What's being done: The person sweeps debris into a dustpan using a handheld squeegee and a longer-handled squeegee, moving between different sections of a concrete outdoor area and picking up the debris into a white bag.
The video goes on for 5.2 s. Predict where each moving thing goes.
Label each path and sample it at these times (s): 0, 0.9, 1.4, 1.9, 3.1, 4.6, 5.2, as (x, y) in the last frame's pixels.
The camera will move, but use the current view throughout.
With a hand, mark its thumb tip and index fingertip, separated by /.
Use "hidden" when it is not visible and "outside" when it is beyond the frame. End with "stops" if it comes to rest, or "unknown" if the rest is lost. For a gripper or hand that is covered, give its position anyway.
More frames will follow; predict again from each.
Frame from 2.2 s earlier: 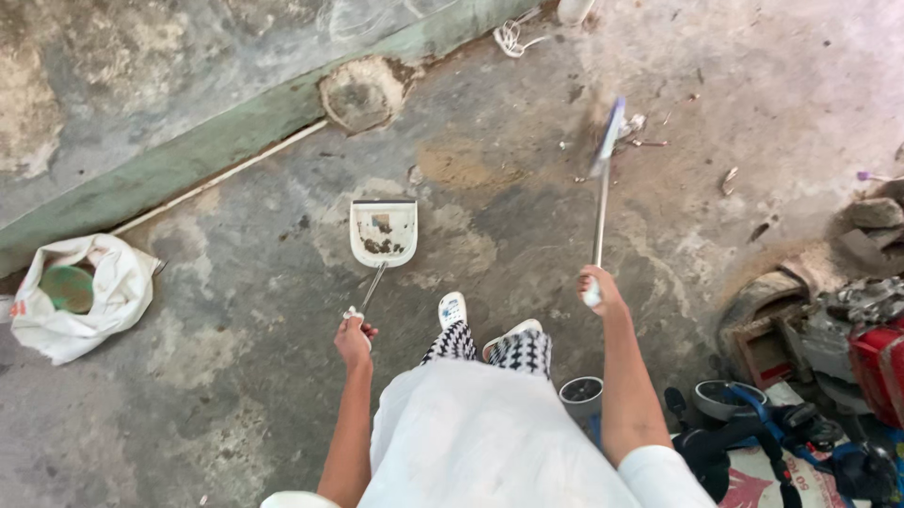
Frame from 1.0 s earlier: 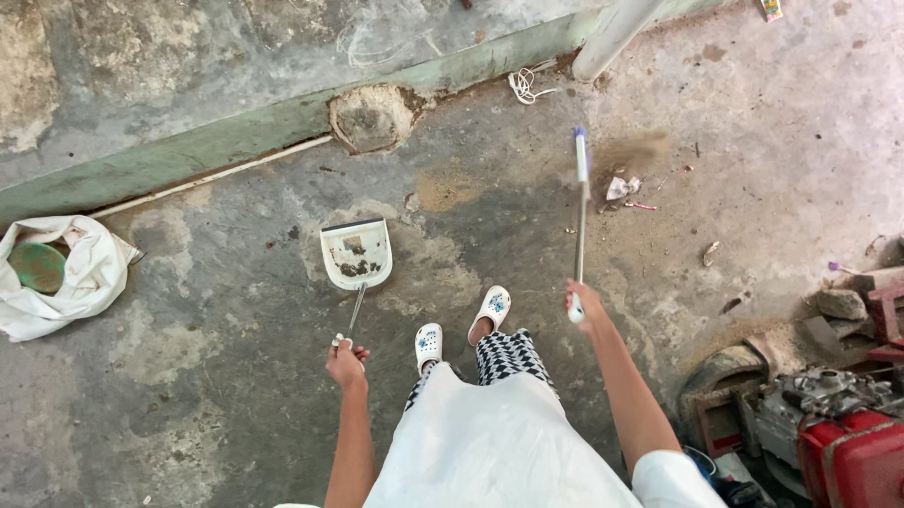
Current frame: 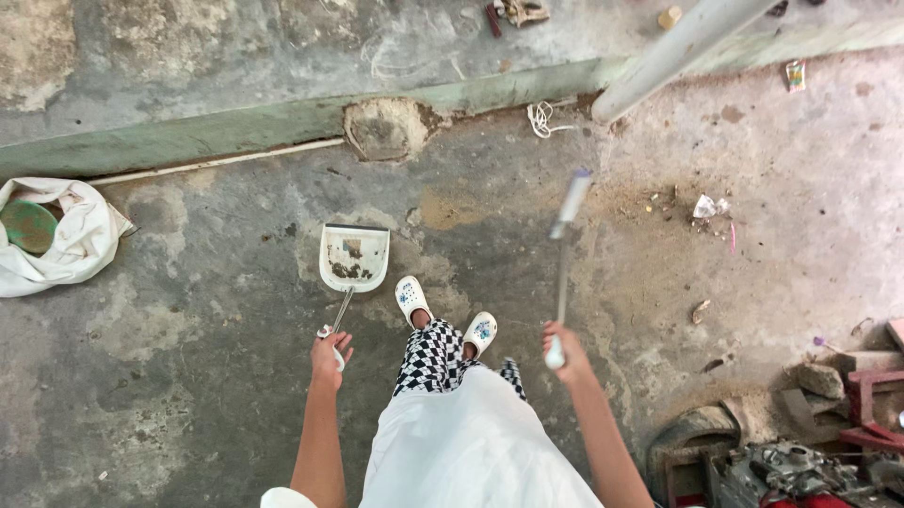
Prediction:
white long-handled dustpan: (355, 258) (305, 237) (296, 236) (295, 236) (291, 233) (299, 216) (301, 213)
broom with purple bristles: (572, 206) (512, 197) (354, 222) (497, 185) (379, 160) (431, 136) (471, 138)
left hand: (337, 329)/(335, 321) (311, 313)/(308, 308) (302, 298)/(299, 296) (299, 297)/(302, 295) (299, 312)/(292, 303) (294, 277)/(293, 274) (290, 284)/(286, 275)
right hand: (546, 318)/(545, 316) (511, 271)/(511, 273) (429, 284)/(415, 285) (479, 256)/(481, 258) (435, 243)/(427, 239) (461, 208)/(456, 207) (467, 180)/(472, 185)

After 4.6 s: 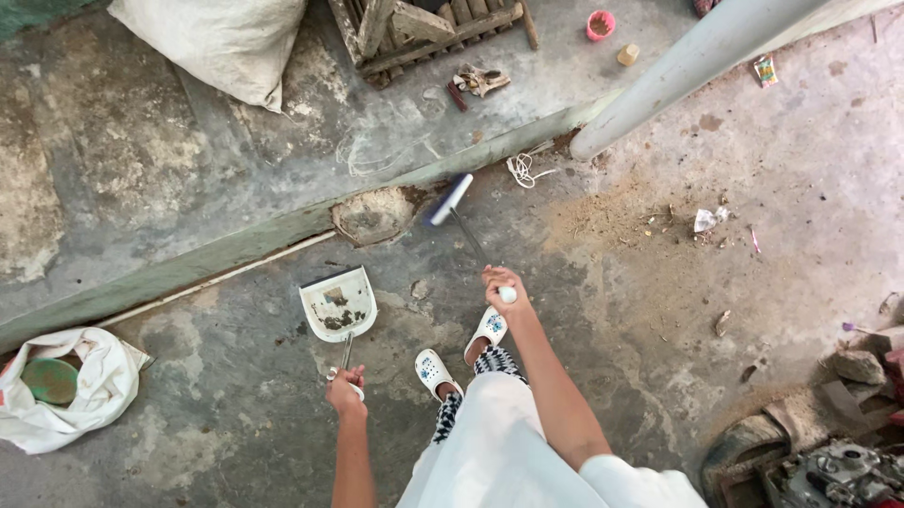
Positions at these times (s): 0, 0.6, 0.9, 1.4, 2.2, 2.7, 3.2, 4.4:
white long-handled dustpan: (339, 305) (339, 300) (341, 299) (357, 293) (446, 270) (439, 280) (435, 260) (462, 256)
broom with purple bristles: (451, 200) (490, 194) (484, 190) (548, 203) (657, 235) (577, 233) (523, 198) (550, 178)
tangled white cord: (523, 171) (523, 171) (523, 171) (582, 175) (590, 199) (558, 203) (467, 178) (467, 178)
left hand: (346, 367)/(344, 364) (344, 374)/(337, 364) (355, 375)/(342, 363) (377, 361)/(373, 359) (412, 342)/(407, 330) (428, 327)/(434, 329) (418, 311)/(424, 311) (424, 308)/(433, 312)
right hand: (495, 265)/(490, 264) (494, 235)/(501, 240) (521, 246)/(519, 244) (538, 303)/(543, 304) (622, 320)/(622, 322) (586, 349)/(584, 345) (549, 322)/(552, 326) (578, 252)/(564, 252)

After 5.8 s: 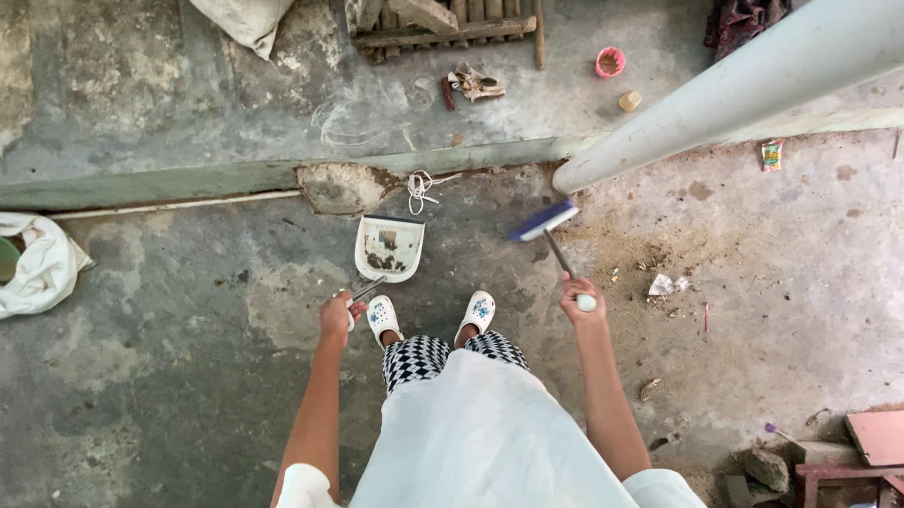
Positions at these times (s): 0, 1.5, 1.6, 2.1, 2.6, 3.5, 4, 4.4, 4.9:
white long-handled dustpan: (388, 250) (477, 225) (482, 225) (518, 195) (502, 209) (561, 260) (590, 277) (604, 284) (597, 298)
broom with purple bristles: (545, 222) (550, 216) (564, 225) (675, 204) (686, 263) (761, 345) (516, 464) (665, 403) (560, 461)
crumpled white paper: (665, 285) (665, 285) (665, 285) (665, 285) (665, 285) (811, 309) (813, 365) stops
left hand: (347, 290)/(355, 294) (404, 267)/(408, 263) (409, 263)/(413, 260) (435, 229)/(436, 231) (438, 209)/(437, 211) (483, 231)/(477, 238) (513, 244)/(507, 250) (519, 255)/(518, 255) (533, 258)/(526, 261)
right hand: (576, 274)/(561, 267) (594, 317)/(578, 306) (614, 312)/(594, 302) (567, 319)/(565, 304) (569, 305)/(565, 306) (570, 391)/(570, 385) (482, 416)/(478, 419) (575, 390)/(567, 393) (451, 416)/(445, 416)

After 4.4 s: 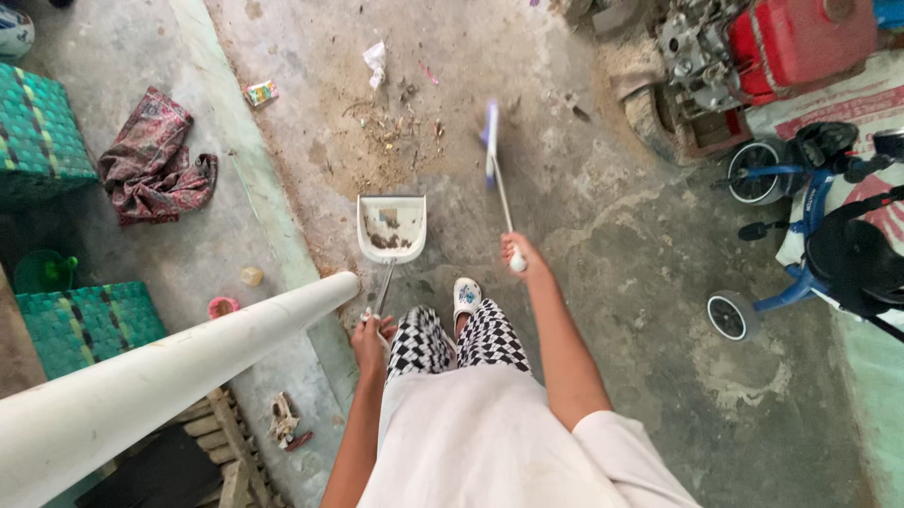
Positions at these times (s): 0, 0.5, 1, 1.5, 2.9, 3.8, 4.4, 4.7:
white long-handled dustpan: (391, 230) (406, 232) (405, 222) (402, 224) (367, 190) (349, 156) (347, 153) (345, 142)
broom with purple bristles: (492, 145) (588, 221) (481, 151) (576, 232) (519, 185) (580, 182) (555, 79) (498, 137)
left hand: (374, 317)/(379, 314) (376, 303)/(383, 305) (368, 288)/(377, 291) (373, 304)/(378, 302) (339, 271)/(345, 268) (319, 222)/(328, 227) (327, 228)/(337, 234) (338, 220)/(343, 223)
right hand: (501, 229)/(507, 235) (559, 342)/(561, 349) (491, 268)/(490, 267) (521, 321)/(521, 325) (479, 243)/(481, 242) (521, 221)/(527, 205) (555, 221)/(554, 226) (480, 164)/(489, 171)

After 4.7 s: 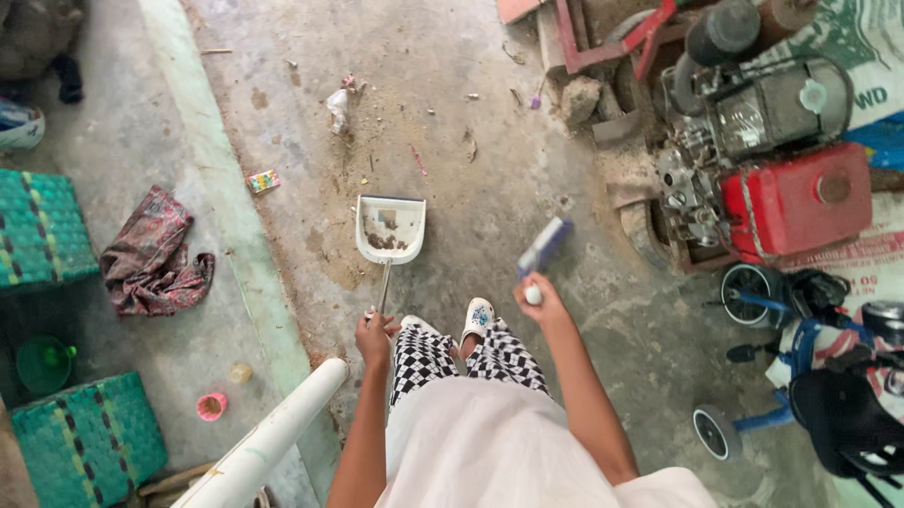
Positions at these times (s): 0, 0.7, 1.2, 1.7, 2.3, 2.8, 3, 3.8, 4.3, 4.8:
white long-handled dustpan: (390, 231) (364, 200) (370, 200) (349, 187) (312, 138) (329, 130) (337, 128) (345, 129) stops
broom with purple bristles: (544, 248) (532, 212) (431, 99) (410, 156) (461, 86) (457, 89) (470, 86) (467, 80) (376, 16) (474, 54)
left hand: (374, 311)/(378, 311) (358, 277)/(360, 275) (364, 274)/(365, 272) (348, 273)/(353, 270) (310, 216)/(314, 217) (317, 202)/(323, 202) (325, 195)/(330, 196) (336, 186)/(344, 191) (337, 190)/(347, 195) (347, 184)/(354, 188)
right hand: (523, 272)/(531, 280) (492, 277)/(495, 282) (466, 219)/(462, 216) (410, 193)/(414, 198) (463, 182)/(467, 187) (470, 155)/(474, 158) (490, 168)/(492, 168) (472, 164)/(479, 166) (449, 126)/(448, 127) (500, 147)/(503, 149)

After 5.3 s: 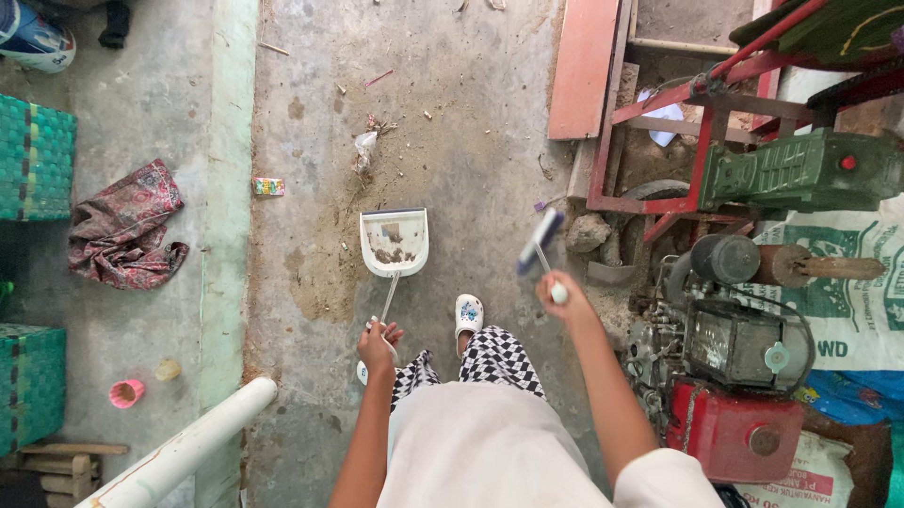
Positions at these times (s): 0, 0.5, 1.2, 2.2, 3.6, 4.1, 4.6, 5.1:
white long-handled dustpan: (394, 243) (389, 240) (377, 246) (379, 250) (319, 489) (371, 434) (365, 503) (309, 460)
broom with purple bristles: (540, 241) (550, 215) (533, 191) (458, 133) (309, 401) (397, 339) (310, 297) (293, 430)
left hand: (374, 319)/(382, 325) (380, 329)/(381, 325) (371, 328)/(373, 323) (394, 336)/(392, 331) (389, 486)/(389, 479) (423, 416)/(418, 416) (404, 458)/(408, 462) (368, 428)/(370, 430)
right hand: (543, 273)/(550, 278) (549, 286)/(555, 291) (531, 271)/(533, 269) (518, 181)/(522, 183) (411, 363)/(411, 367) (387, 347)/(394, 353) (334, 333)/(344, 337) (307, 337)/(324, 351)

